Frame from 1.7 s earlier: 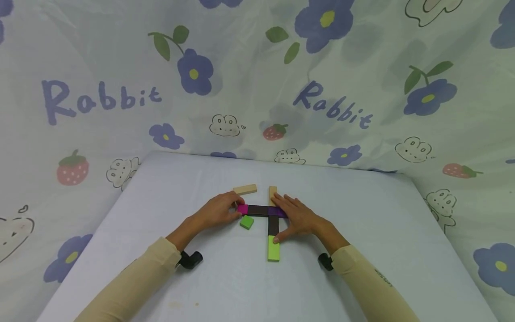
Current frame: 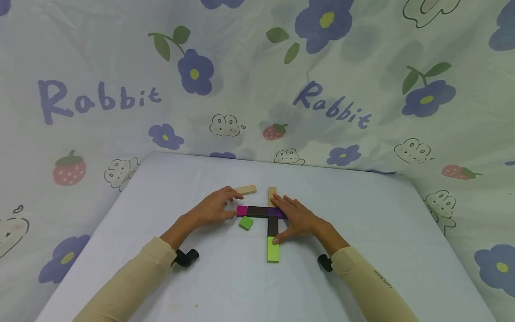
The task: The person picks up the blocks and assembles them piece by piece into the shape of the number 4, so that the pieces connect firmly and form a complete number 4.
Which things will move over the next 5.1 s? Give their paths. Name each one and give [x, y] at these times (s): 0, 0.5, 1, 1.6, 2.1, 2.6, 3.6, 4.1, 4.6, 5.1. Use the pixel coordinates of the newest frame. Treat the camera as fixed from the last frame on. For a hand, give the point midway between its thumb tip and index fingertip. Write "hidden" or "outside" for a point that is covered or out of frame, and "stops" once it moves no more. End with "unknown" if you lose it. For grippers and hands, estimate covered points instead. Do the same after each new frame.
left hand: [231, 207] [227, 200] [226, 191] [228, 189] [231, 188] stops

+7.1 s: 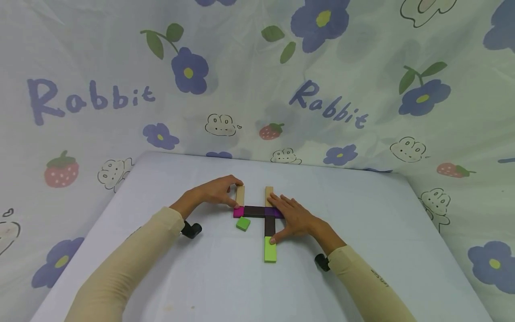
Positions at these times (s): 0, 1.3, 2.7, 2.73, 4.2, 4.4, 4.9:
left hand: [231, 196] [232, 195] [233, 192] [233, 192] [234, 200] [237, 211] [235, 225]

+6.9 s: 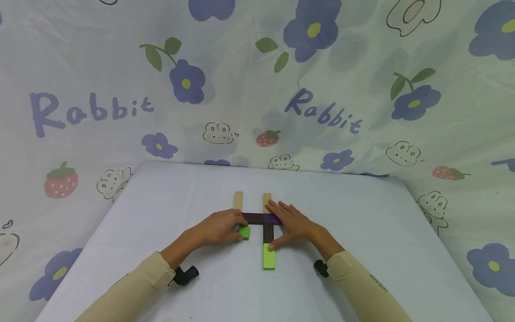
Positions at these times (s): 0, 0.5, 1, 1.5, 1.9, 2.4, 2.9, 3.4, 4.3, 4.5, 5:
small green square block: [244, 233] [243, 228] [241, 218] [237, 208] [236, 205] [234, 202] [232, 197] [229, 192] [223, 187] stops
left hand: [236, 235] [234, 230] [232, 220] [228, 211] [226, 208] [224, 204] [223, 200] [219, 194] [213, 188] [214, 188] [216, 185]

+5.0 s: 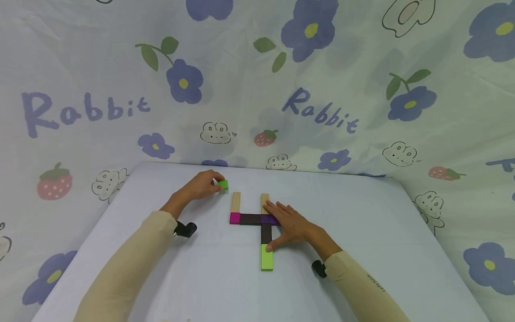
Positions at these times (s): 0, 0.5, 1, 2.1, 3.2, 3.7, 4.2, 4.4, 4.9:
small green square block: [224, 185] [225, 183] [229, 184] [235, 186] stops
left hand: [214, 186] [216, 185] [219, 184] [226, 187] stops

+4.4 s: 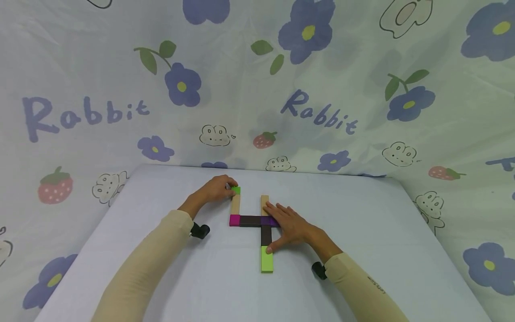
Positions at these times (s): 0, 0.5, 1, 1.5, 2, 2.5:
left hand: [226, 191] [227, 190] [227, 189] [228, 189] [235, 196] [237, 203]

